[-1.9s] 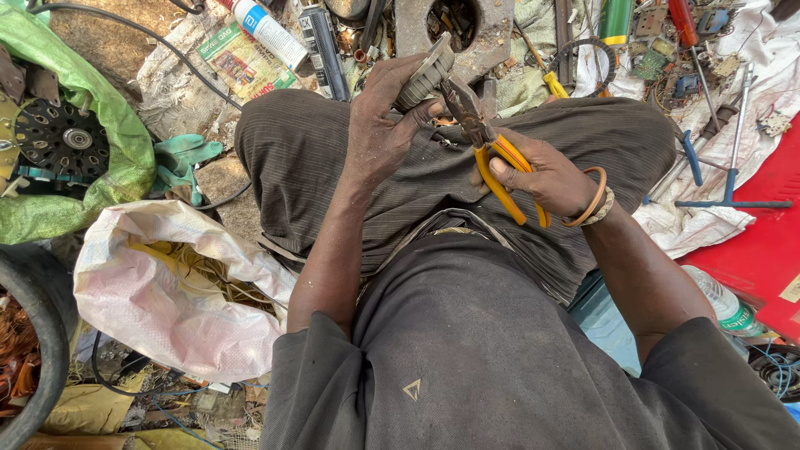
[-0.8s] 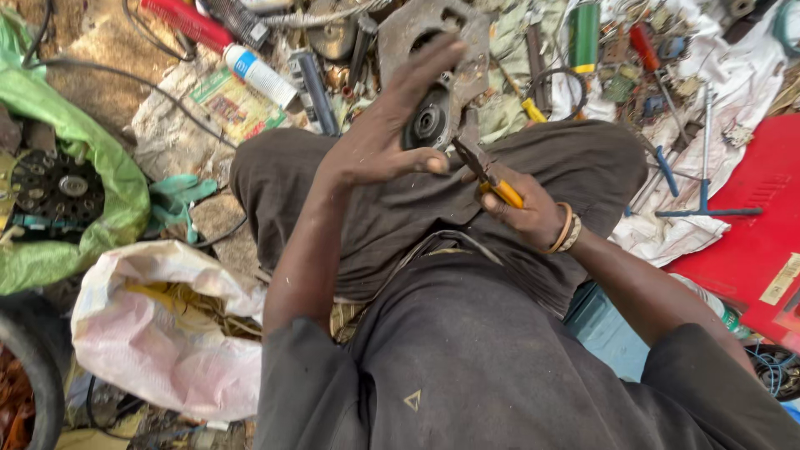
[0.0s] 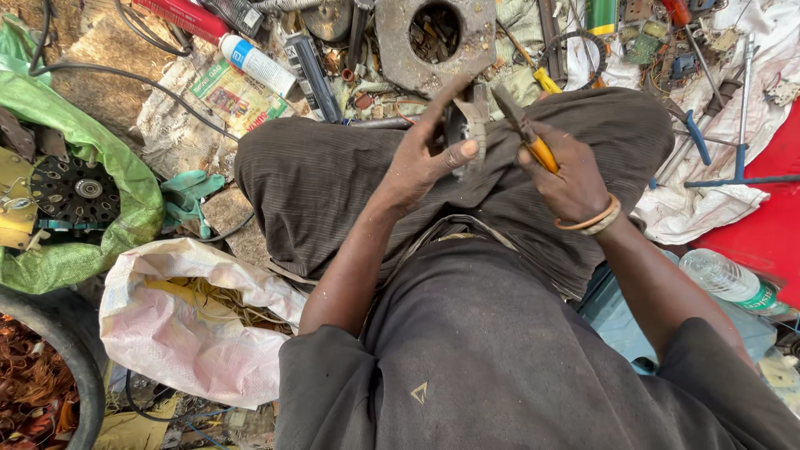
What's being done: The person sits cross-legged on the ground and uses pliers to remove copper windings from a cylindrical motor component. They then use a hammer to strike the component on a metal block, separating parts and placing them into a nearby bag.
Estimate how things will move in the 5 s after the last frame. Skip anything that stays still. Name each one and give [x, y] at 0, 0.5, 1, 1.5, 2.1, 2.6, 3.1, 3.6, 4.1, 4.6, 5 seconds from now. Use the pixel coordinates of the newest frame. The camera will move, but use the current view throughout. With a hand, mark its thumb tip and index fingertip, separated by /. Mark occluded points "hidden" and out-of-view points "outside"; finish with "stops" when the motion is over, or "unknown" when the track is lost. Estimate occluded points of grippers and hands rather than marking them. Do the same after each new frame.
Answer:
yellow-handled pliers: [530, 139] [516, 180] [515, 174] [501, 104] [446, 33] stops
round finned metal motor cover: [466, 127] [442, 136] [440, 130] [405, 116] [430, 109] [436, 116] [449, 106] [448, 103] [450, 103] [457, 107] [459, 105]
left hand: [469, 145]/[460, 78] [429, 152]/[459, 82] [430, 151]/[462, 80] [381, 96]/[395, 79] [389, 91]/[412, 78] [414, 104]/[408, 92] [424, 93]/[420, 81] [427, 77]/[442, 97] [423, 88]/[432, 101] [431, 98]/[434, 110] [436, 93]/[442, 109]
right hand: [519, 155]/[524, 137] [522, 196]/[501, 203] [522, 188]/[499, 190] [502, 110]/[497, 85] [472, 74]/[425, 78] [470, 96]/[439, 76] [478, 92]/[452, 73] [449, 142]/[445, 102] [450, 142]/[447, 104] [459, 137]/[452, 90] [465, 135]/[456, 88]

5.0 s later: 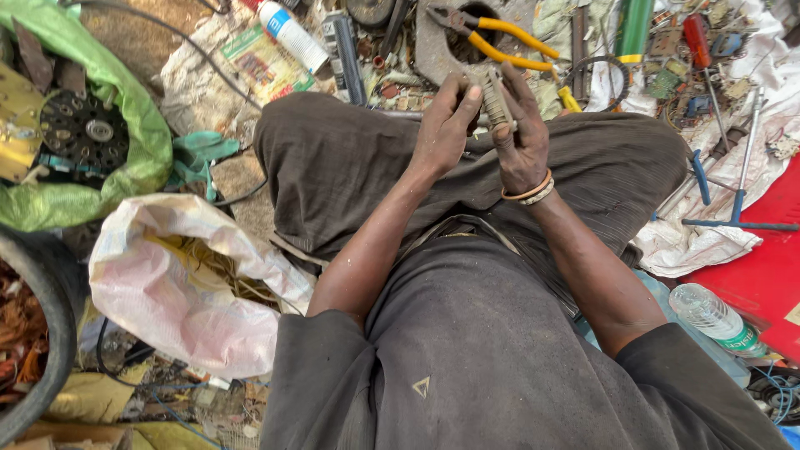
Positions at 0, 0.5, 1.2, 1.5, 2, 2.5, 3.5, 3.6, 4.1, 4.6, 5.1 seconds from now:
yellow-handled pliers: [485, 34] [485, 34] [485, 34] [485, 34] [485, 34] [485, 34] [485, 34] [485, 34] [492, 62] [497, 146] [506, 141]
round finned metal motor cover: [494, 100] [484, 101] [489, 106] [488, 109] [484, 109] [497, 112] [433, 122] [426, 122] [420, 106] [430, 85] [435, 89]
left hand: [473, 85]/[474, 103] [464, 81]/[470, 110] [463, 87]/[477, 72] [461, 85]/[474, 73] [463, 89]/[475, 76] [459, 90]/[473, 80] [432, 109]/[432, 86] [424, 117]/[424, 85] [418, 112]/[411, 66] [448, 108]/[439, 54] [444, 113]/[454, 58]
right hand: [496, 129]/[494, 83] [488, 135]/[487, 90] [492, 141]/[490, 95] [494, 138]/[490, 96] [490, 139]/[485, 97] [503, 137]/[498, 94] [486, 82]/[509, 61] [492, 61]/[530, 19] [486, 75]/[488, 84] [508, 173]/[489, 154] [515, 171]/[510, 136]

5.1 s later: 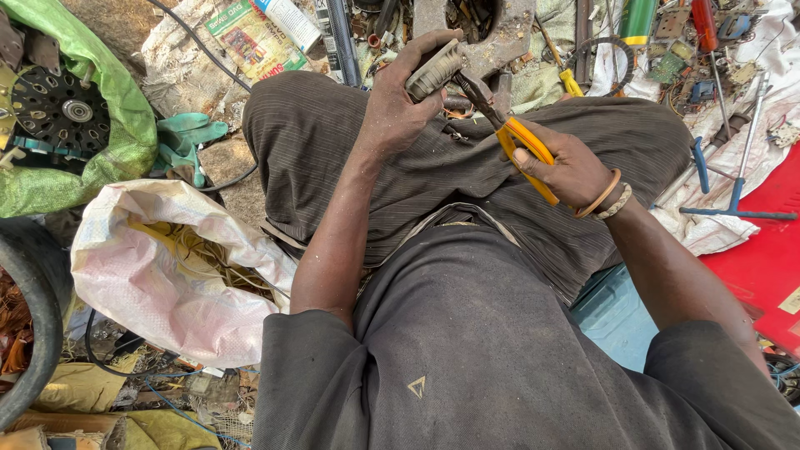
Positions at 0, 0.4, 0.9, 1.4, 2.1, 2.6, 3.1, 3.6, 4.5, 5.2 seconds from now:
yellow-handled pliers: [506, 126] [501, 130] [501, 125] [489, 138] [475, 141] [470, 140] [469, 141] [473, 156] [498, 144] [501, 142]
round finned metal motor cover: [434, 70] [440, 78] [420, 67] [428, 82] [426, 82] [427, 79] [423, 77] [414, 83] [427, 73] [437, 75]
left hand: [443, 95]/[454, 36] [440, 100]/[455, 38] [445, 75]/[419, 18] [428, 86]/[428, 44] [422, 84]/[436, 51] [425, 84]/[436, 48] [422, 85]/[436, 49] [427, 96]/[436, 57] [451, 98]/[448, 46] [457, 97]/[454, 51]
right hand: [515, 157]/[510, 121] [495, 156]/[493, 133] [500, 151]/[490, 134] [506, 171]/[473, 151] [496, 162]/[460, 143] [490, 164]/[452, 148] [495, 162]/[442, 167] [498, 184]/[460, 199] [505, 173]/[483, 152] [511, 168]/[488, 156]

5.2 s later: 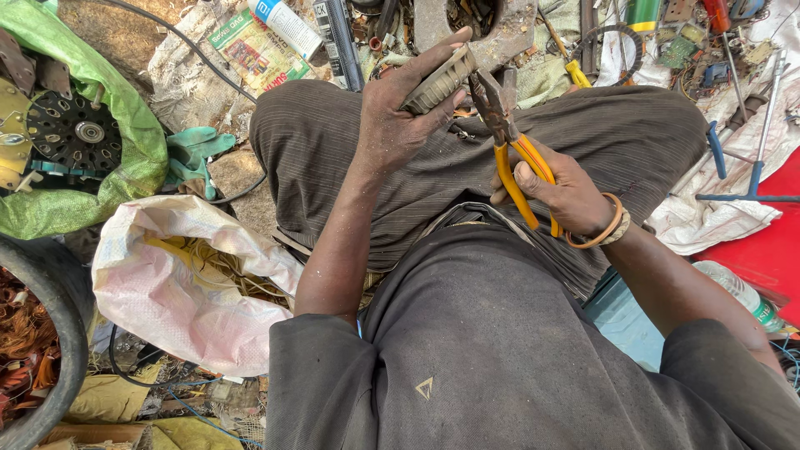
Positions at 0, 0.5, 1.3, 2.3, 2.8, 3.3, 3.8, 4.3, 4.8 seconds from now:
yellow-handled pliers: [510, 144] [513, 141] [508, 149] [491, 111] [485, 132] [488, 136] [485, 136] [487, 134] [490, 80]
round finned metal motor cover: [441, 79] [440, 79] [443, 92] [391, 70] [407, 73] [408, 74] [413, 74] [421, 70] [393, 65]
left hand: [463, 99]/[458, 53] [460, 96]/[452, 52] [461, 112]/[464, 64] [405, 82]/[389, 44] [423, 92]/[406, 45] [423, 99]/[409, 50] [435, 102]/[416, 50] [443, 96]/[423, 43] [415, 69]/[389, 39]
right hand: [521, 168]/[496, 155] [522, 168]/[498, 161] [513, 177]/[485, 170] [501, 132]/[482, 138] [507, 148]/[474, 139] [514, 150]/[469, 139] [507, 160]/[459, 138] [510, 161]/[466, 136] [505, 90]/[491, 54]

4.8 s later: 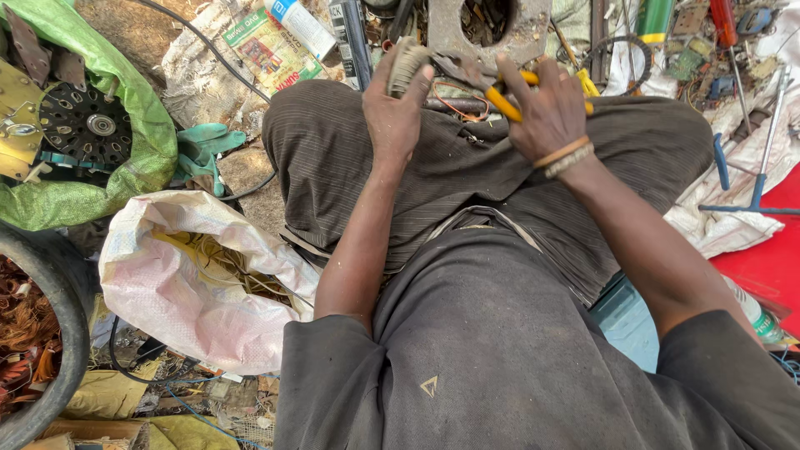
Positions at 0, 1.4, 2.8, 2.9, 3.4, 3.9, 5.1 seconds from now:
yellow-handled pliers: [502, 85] [503, 16] stops
round finned metal motor cover: [408, 67] [498, 62] [504, 58] [498, 60] [499, 57] [497, 56] [508, 64]
left hand: [430, 72]/[405, 42] [449, 92]/[464, 88] [464, 67]/[465, 44] [460, 64]/[465, 45] [461, 72]/[461, 35] [474, 79]/[460, 34] [469, 76]/[474, 57]
right hand: [516, 96]/[504, 60] [486, 114]/[486, 101] [491, 103]/[501, 88] [490, 104]/[503, 90] [493, 101]/[505, 85] [494, 100]/[507, 85] [509, 106]/[519, 89]

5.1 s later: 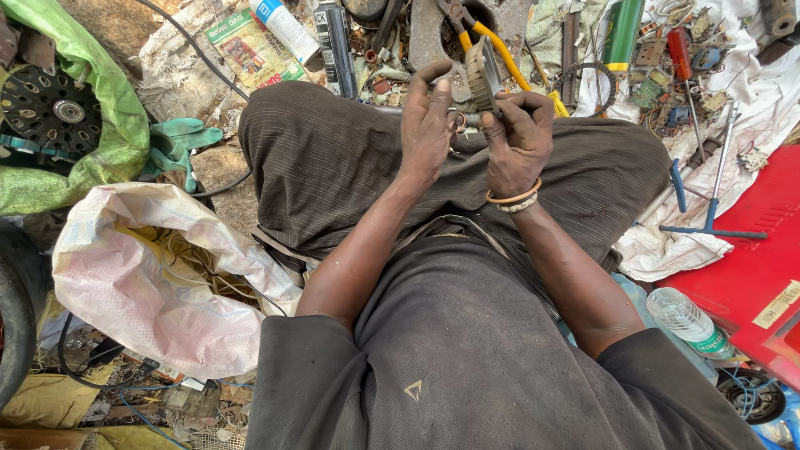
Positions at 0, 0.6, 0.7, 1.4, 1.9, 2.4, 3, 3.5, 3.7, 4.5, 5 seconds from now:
yellow-handled pliers: [480, 34] [480, 34] [480, 34] [475, 36] [479, 125] [462, 160] [466, 154] [467, 155] [466, 155] [469, 157] [469, 162]
round finned metal motor cover: [481, 77] [462, 85] [448, 91] [410, 66] [390, 53] [403, 54] [418, 60] [422, 62] [423, 65] [419, 67] [408, 64]
left hand: [445, 87]/[451, 70] [298, 83]/[279, 55] [377, 88]/[381, 72] [391, 75]/[403, 60] [401, 80]/[391, 58] [408, 87]/[400, 52] [419, 101]/[411, 66] [423, 102]/[413, 67] [422, 105]/[413, 69] [414, 101]/[404, 67] [417, 100]/[397, 62]
right hand: [482, 118]/[491, 102] [489, 107]/[486, 87] [488, 106]/[476, 88] [469, 84]/[506, 36] [470, 159]/[461, 144] [463, 172]/[449, 138] [473, 162]/[455, 135] [470, 165]/[457, 131] [467, 168]/[456, 132] [461, 165]/[449, 172] [468, 169]/[444, 157]

